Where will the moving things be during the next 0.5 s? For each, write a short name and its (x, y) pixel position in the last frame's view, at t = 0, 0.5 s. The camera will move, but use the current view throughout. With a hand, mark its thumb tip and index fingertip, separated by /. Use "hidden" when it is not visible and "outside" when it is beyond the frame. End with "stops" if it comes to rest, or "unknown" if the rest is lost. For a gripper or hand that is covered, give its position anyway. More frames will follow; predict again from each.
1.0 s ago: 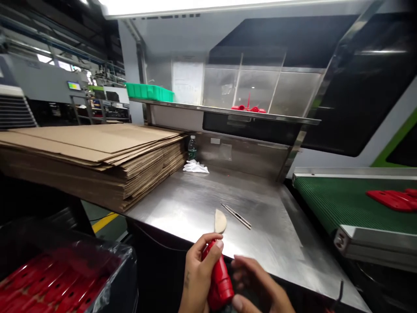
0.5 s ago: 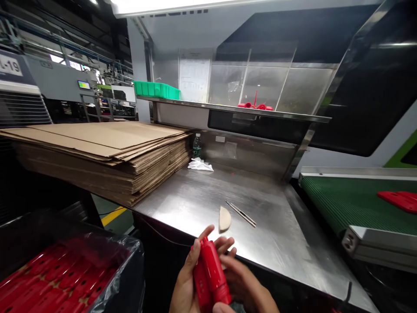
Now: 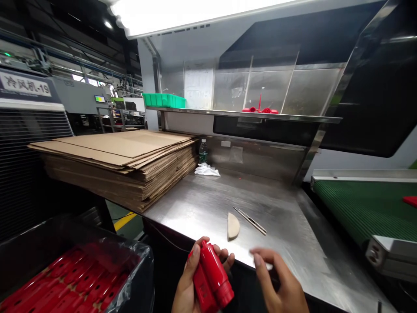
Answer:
red plastic housing: (212, 276) (203, 276)
left hand: (200, 247)/(206, 240) (198, 247)/(198, 235)
right hand: (256, 256)/(250, 252) (244, 215)/(246, 213)

